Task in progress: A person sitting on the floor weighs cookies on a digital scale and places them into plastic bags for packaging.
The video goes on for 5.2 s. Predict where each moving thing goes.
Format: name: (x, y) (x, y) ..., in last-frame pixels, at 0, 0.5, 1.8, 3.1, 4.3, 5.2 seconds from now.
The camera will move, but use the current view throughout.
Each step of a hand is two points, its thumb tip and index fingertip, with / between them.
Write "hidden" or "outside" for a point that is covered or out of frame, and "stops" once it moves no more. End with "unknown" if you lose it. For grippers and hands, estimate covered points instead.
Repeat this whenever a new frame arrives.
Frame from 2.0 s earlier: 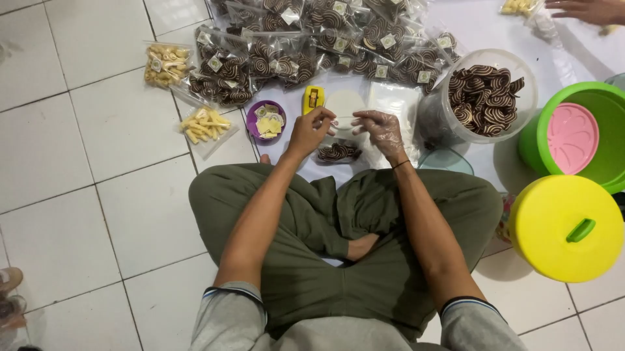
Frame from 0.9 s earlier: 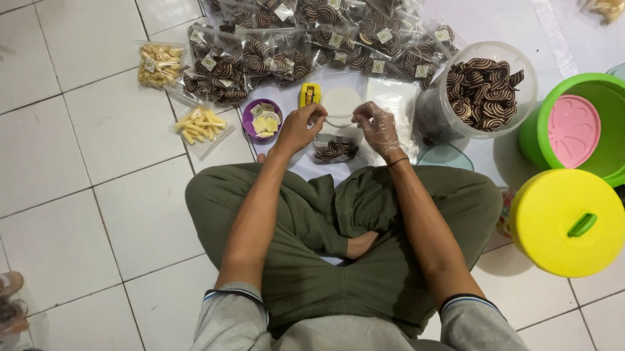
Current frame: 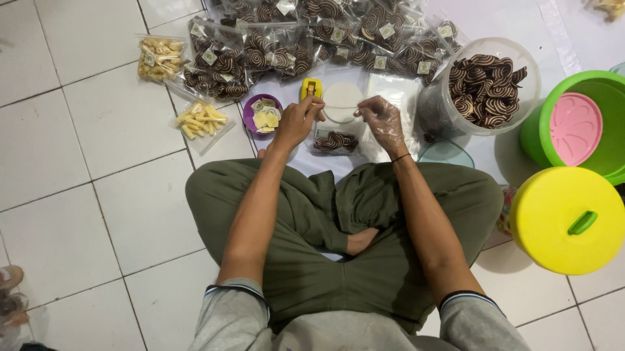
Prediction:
left hand: (320, 104)/(323, 106) (321, 111)/(324, 105) (327, 111)/(329, 110) (322, 109)/(326, 106) (321, 117)/(323, 113) (328, 116)/(329, 114)

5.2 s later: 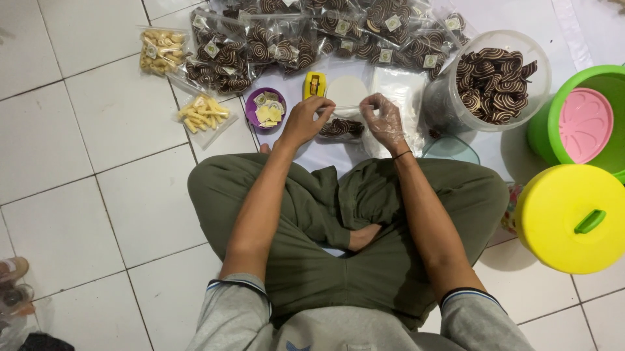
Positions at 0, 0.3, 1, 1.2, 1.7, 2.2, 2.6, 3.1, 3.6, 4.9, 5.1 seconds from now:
clear bag of swirl cookies: (342, 125) (341, 127) (341, 130) (341, 124) (345, 117) (349, 113) stops
left hand: (332, 109)/(333, 107) (333, 107)/(333, 113) (338, 113)/(335, 113) (311, 106)/(307, 105) (278, 106)/(278, 99) (283, 88)/(280, 86) (312, 96)/(305, 97) (311, 96)/(307, 100) (311, 96)/(308, 102) (308, 115)/(311, 121) (304, 114)/(308, 121)
right hand: (360, 106)/(359, 105) (356, 110)/(354, 108) (351, 113)/(347, 110) (353, 112)/(350, 108) (360, 104)/(357, 102) (368, 101)/(365, 97) stops

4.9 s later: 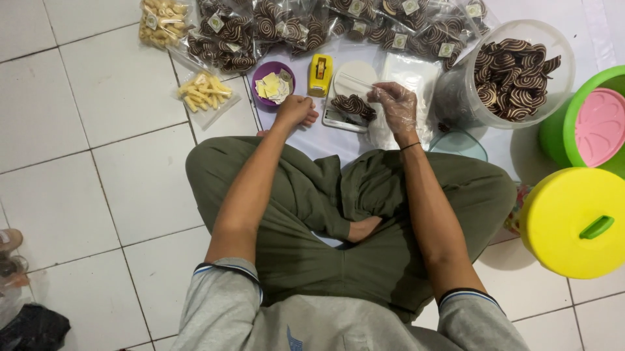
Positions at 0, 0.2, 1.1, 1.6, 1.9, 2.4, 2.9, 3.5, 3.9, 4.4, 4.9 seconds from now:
left hand: (311, 103)/(314, 109) (308, 101)/(311, 109) (315, 94)/(315, 98) (314, 95)/(314, 101) (314, 98)/(315, 103) (314, 96)/(312, 100) (340, 92)/(342, 96) (350, 101)/(359, 93) (354, 96)/(355, 90) (353, 96)/(343, 59) (355, 95)/(353, 90)
right hand: (376, 90)/(373, 85) (376, 89)/(373, 84) (374, 90)/(372, 85) (375, 91)/(372, 87) (374, 91)/(372, 85) (370, 92)/(367, 88) (368, 93)/(366, 88) (363, 96)/(359, 92) (362, 97)/(357, 93) (362, 100)/(359, 96) (362, 94)/(358, 92)

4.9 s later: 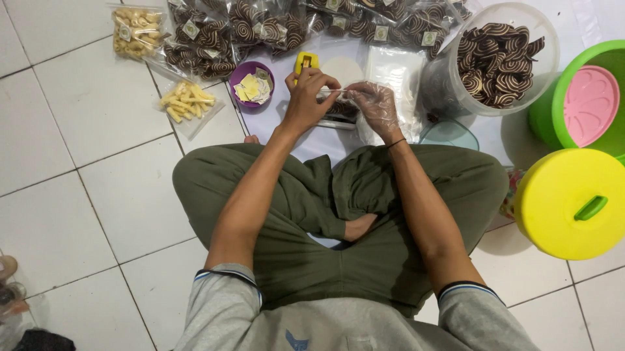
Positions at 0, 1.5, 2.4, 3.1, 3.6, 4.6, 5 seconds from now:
clear bag of swirl cookies: (341, 106) (331, 96) (341, 16) stops
left hand: (341, 94)/(338, 89) (320, 62)/(319, 59) (311, 66)/(315, 58) (362, 129)/(369, 130) (364, 111)/(371, 109) (371, 113)/(372, 112) (371, 115)/(372, 116)
right hand: (347, 92)/(343, 90) (335, 95)/(352, 85) (368, 21)/(397, 1) (377, 124)/(382, 110) (388, 114)/(386, 112) (393, 111)/(392, 111) (394, 112)/(394, 112)

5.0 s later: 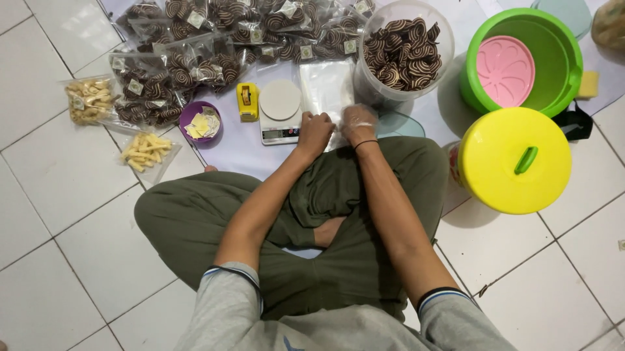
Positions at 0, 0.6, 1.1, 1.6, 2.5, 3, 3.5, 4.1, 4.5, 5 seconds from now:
empty clear plastic bag: (327, 99) (328, 100) (332, 114) (292, 111) (286, 130) (299, 134) (315, 130) (303, 133) (306, 133) (323, 136)
left hand: (331, 130)/(332, 131) (333, 129)/(335, 128) (329, 113)/(329, 111) (256, 92)/(258, 88) (273, 125)/(263, 115) (309, 133)/(295, 103) (298, 128)/(299, 121) (307, 127)/(299, 125) (296, 119)/(290, 122) (332, 150)/(322, 126)
right hand: (349, 123)/(349, 123) (348, 124)/(350, 127) (340, 121)/(346, 126) (320, 107)/(321, 87) (298, 127)/(287, 123) (314, 124)/(311, 125) (318, 109)/(316, 111) (289, 125)/(293, 116) (315, 109)/(316, 109) (320, 104)/(320, 97)

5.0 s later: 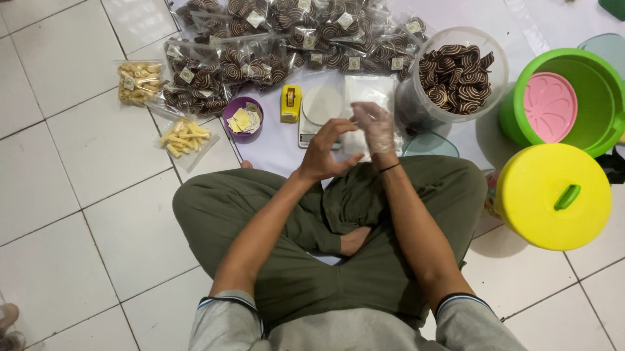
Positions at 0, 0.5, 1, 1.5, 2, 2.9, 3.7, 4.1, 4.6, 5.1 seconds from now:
empty clear plastic bag: (354, 138) (337, 131) (369, 124) (377, 122) (377, 119) (377, 111) (385, 121) (385, 118) stops
handful of swirl cookies: hidden hidden hidden hidden hidden (445, 77) (403, 91) hidden hidden hidden
left hand: (364, 153)/(357, 129) (329, 120)/(322, 110) (371, 130)/(355, 104) (361, 105)/(359, 94) (366, 98)/(378, 93) (372, 99)/(377, 79) (384, 101)/(391, 81) (378, 108)/(382, 85) stops
right hand: (356, 108)/(356, 102) (351, 128)/(352, 116) (379, 105)/(385, 101) (400, 103)/(403, 98) (433, 87)/(443, 79) (428, 76)/(441, 56) (399, 92)/(392, 85) (432, 100)/(433, 89) (414, 99)/(419, 90) (409, 94)/(415, 78)

